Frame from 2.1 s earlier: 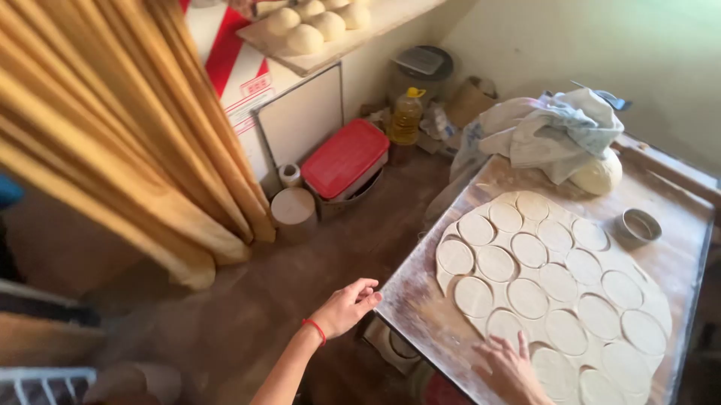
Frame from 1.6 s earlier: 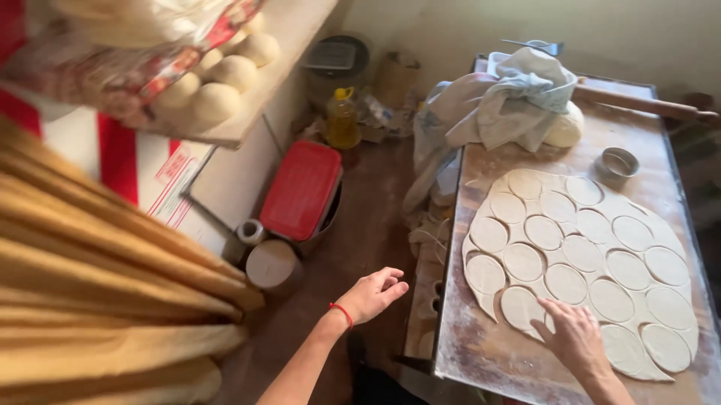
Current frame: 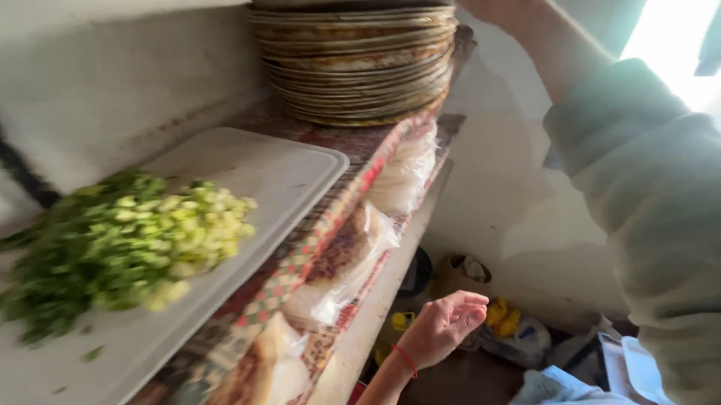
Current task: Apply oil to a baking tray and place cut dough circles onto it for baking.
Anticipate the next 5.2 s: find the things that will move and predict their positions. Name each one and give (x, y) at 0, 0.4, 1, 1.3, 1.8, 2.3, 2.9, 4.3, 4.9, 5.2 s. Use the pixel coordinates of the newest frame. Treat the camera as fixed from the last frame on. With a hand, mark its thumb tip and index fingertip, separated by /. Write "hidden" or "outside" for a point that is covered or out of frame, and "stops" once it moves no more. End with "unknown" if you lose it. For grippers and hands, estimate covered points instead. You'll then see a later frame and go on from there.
round metal baking tray: hidden hidden (496, 251) (487, 235) (499, 245) (488, 263) (528, 299) (558, 288) (579, 325) (577, 320)
crumpled white kitchen towel: (563, 390) (563, 390) (563, 390) (594, 384) (627, 341) stops
black oil brush: (645, 304) (645, 304) (645, 304) (645, 304) (645, 304) (642, 310) (640, 317) (606, 338) (610, 290) (565, 320)
left hand: (485, 312)/(485, 301) (441, 204)/(507, 204) (431, 254)/(440, 250) (426, 246)/(434, 238) (440, 251)/(447, 242) (439, 284)/(442, 271) (480, 300)/(481, 296) (506, 293)/(510, 286) (513, 308)/(520, 306) (518, 308)/(524, 307)

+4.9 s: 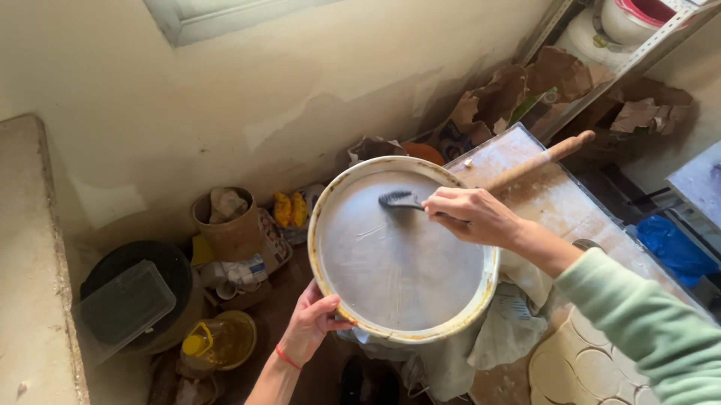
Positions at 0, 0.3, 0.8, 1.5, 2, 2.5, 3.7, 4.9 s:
round metal baking tray: (403, 249) (398, 244) (345, 208) (369, 231) (389, 237) (405, 238) (289, 215) hidden
black oil brush: (410, 202) (389, 285) (385, 269) (427, 277) (401, 270) (360, 266) (443, 166) (456, 115)
left hand: (333, 294)/(340, 269) (339, 289)/(344, 266) (328, 283)/(318, 256) (316, 293)/(318, 265) (330, 288)/(334, 262) (340, 287)/(343, 256) (269, 307)/(254, 278) unknown
right hand: (435, 226)/(436, 226) (432, 291)/(420, 294) (413, 259)/(420, 257) (454, 261)/(451, 257) (441, 253)/(438, 256) (418, 272)/(403, 275) (446, 205)/(432, 185) (714, 404)/outside

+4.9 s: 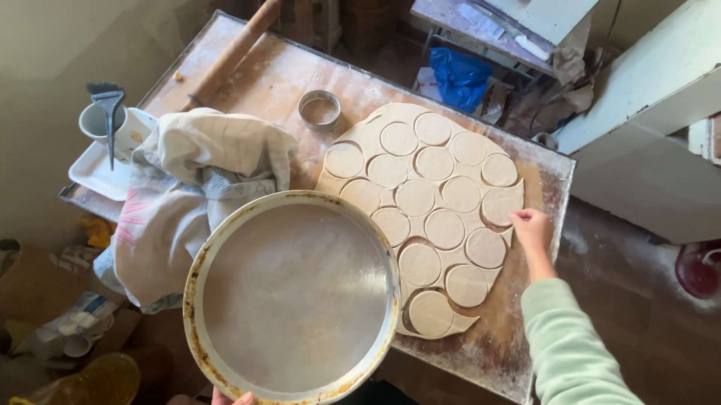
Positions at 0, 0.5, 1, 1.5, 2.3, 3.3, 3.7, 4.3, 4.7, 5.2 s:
round metal baking tray: hidden hidden (323, 273) (362, 253) (396, 246) (396, 228) (407, 225) (360, 220) (369, 225) (369, 225)
dough circle: (502, 207) (502, 207) (502, 207) (521, 213) (399, 242) (401, 226) (412, 223) (368, 221) (376, 224) (375, 225)
dough circle: (486, 247) (486, 247) (486, 247) (486, 247) (486, 247) (481, 268) (428, 279) (390, 273) (396, 279) (396, 279)
small triangular dough scrap: hidden hidden hidden hidden hidden hidden hidden (510, 282) (504, 269) (505, 247)
right hand: (510, 214)/(515, 213) (539, 196)/(536, 193) (525, 214)/(528, 216) (520, 210)/(520, 201) (519, 236)/(521, 229) (482, 264)/(479, 256) (466, 269)/(467, 254) (520, 275)/(519, 275) (496, 284)/(496, 276) (493, 271)/(494, 254)

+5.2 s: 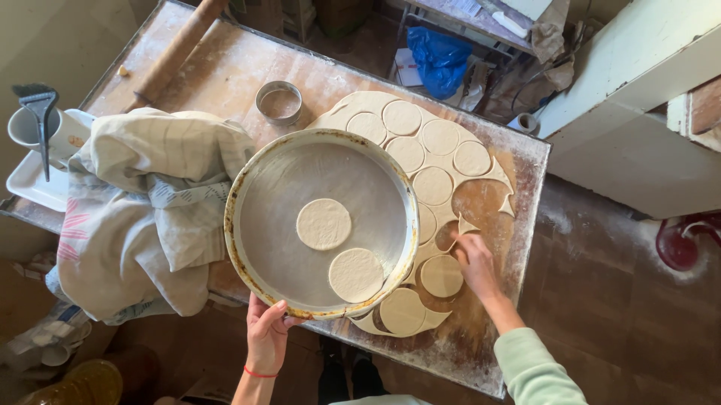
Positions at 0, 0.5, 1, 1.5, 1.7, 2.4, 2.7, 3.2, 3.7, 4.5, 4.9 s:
round metal baking tray: (321, 223) (321, 225) (320, 224) (330, 220) (335, 221) (362, 230) (363, 229) (360, 225) (279, 220) (312, 231) (329, 234)
dough circle: (323, 224) (322, 227) (321, 225) (331, 221) (335, 223) (360, 229) (362, 228) (359, 224) (283, 222) (314, 234) (330, 235)
dough circle: (356, 275) (355, 277) (354, 276) (362, 273) (366, 275) (383, 290) (385, 288) (382, 283) (320, 270) (347, 285) (358, 289)
dough circle: (442, 276) (442, 276) (442, 276) (437, 278) (440, 281) (389, 264) (404, 245) (401, 245) (341, 224) (371, 257) (383, 273)
dough circle: (402, 312) (402, 312) (402, 312) (402, 312) (402, 312) (402, 312) (402, 312) (402, 312) (402, 312) (401, 318) (465, 308)
left hand: (281, 302)/(276, 278) (279, 303)/(274, 278) (278, 303)/(273, 278) (287, 298)/(280, 270) (291, 299)/(284, 270) (306, 302)/(301, 266) (309, 301)/(303, 265) (306, 300)/(301, 263) (244, 309)/(239, 285) (267, 317)/(261, 286) (281, 313)/(275, 279)
right hand: (457, 251)/(456, 234) (461, 238)/(458, 232) (469, 223)/(473, 212) (441, 272)/(453, 265) (454, 273)/(460, 270) (417, 236)/(414, 220) (392, 270)/(394, 260) (388, 254)/(392, 251) (440, 311)/(442, 304) (415, 292)/(420, 287) (463, 271)/(456, 264)

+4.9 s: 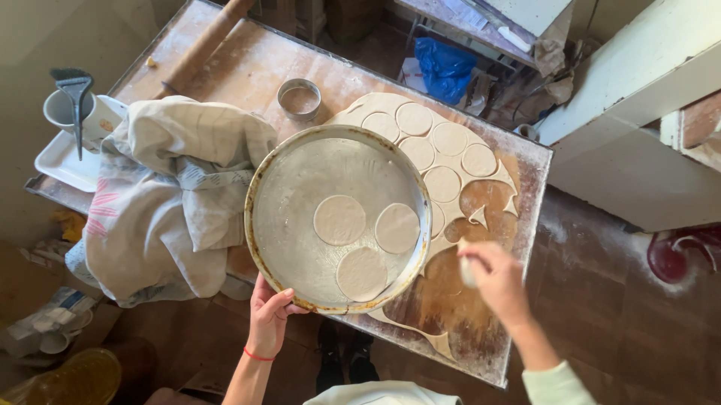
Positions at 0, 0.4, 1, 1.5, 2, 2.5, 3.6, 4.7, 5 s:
round metal baking tray: (338, 218) (368, 228) (288, 228) (257, 231) (294, 230) (365, 240) (282, 253) (380, 228) (381, 232)
dough circle: (339, 219) (366, 227) (290, 228) (260, 230) (295, 230) (363, 237) (283, 249) (377, 227) (377, 229)
dough circle: (363, 273) (384, 284) (321, 278) (296, 278) (323, 280) (376, 294) (313, 302) (388, 284) (387, 288)
dough circle: (397, 228) (423, 241) (353, 226) (326, 222) (356, 229) (418, 255) (346, 247) (429, 246) (429, 251)
dough circle: (467, 270) (400, 181) (321, 176) (286, 175) (321, 180) (392, 202) (314, 197) (411, 178) (412, 179)
dough circle: (436, 219) (436, 219) (436, 219) (436, 219) (402, 217) (342, 175) (256, 195) (364, 151) (365, 156)
dough circle: (442, 183) (442, 183) (442, 183) (442, 183) (442, 183) (442, 183) (442, 183) (330, 210) (326, 206)
left hand: (289, 290)/(284, 259) (309, 292)/(306, 260) (242, 309)/(240, 284) (212, 319)/(206, 294) (244, 306)/(240, 279) (303, 297)/(300, 262) (230, 335)/(226, 307) (316, 282)/(312, 244) (316, 286)/(315, 249)
right hand: (463, 259)/(456, 253) (419, 183)/(417, 172) (446, 210)/(448, 206) (428, 209)/(429, 207) (412, 208)/(417, 198) (370, 168)/(364, 161) (442, 179)/(447, 180) (337, 196)/(321, 196) (327, 191)/(313, 191)

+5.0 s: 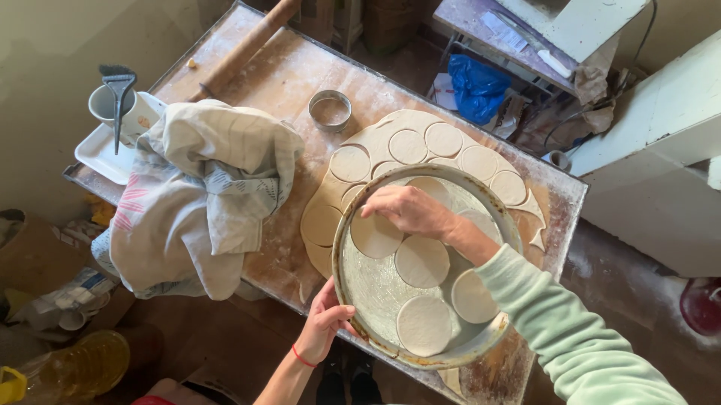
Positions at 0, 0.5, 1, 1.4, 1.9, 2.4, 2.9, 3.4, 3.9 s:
round metal baking tray: (427, 266) (337, 248) (269, 236) (338, 241) (412, 274) (403, 307) (352, 338) outside outside
dough circle: (422, 261) (338, 244) (276, 236) (341, 236) (411, 248) (405, 295) (362, 294) outside outside
dough circle: (425, 326) (355, 304) (309, 289) (365, 289) (435, 326) (416, 347) (387, 366) outside outside
dough circle: (475, 296) (399, 258) (344, 232) (399, 243) (428, 278) (465, 323) (433, 333) outside outside
dough circle: (479, 227) (382, 203) (310, 184) (375, 196) (457, 225) (457, 250) (412, 251) outside outside
dough circle: (428, 190) (325, 187) (248, 181) (322, 183) (409, 195) (408, 216) (354, 229) outside hidden
dough circle: (376, 232) (282, 228) (213, 234) (289, 224) (367, 222) (361, 240) (313, 262) outside outside
dough circle: (425, 291) (425, 291) (425, 291) (434, 293) (392, 361) (342, 349) (300, 375) outside outside
left hand: (352, 310)/(356, 269) (273, 316)/(276, 294) (224, 325)/(221, 302) (294, 307)/(290, 279) (353, 312)/(350, 267) (342, 335)/(344, 287) (302, 370)/(300, 317) outside unknown
right hand: (379, 215)/(365, 214) (455, 213)/(453, 207) (423, 267)/(429, 264) (449, 269)/(444, 258) (410, 309)/(400, 311) (372, 297)/(363, 297) (371, 303)/(358, 297) (252, 315)/(209, 306) outside

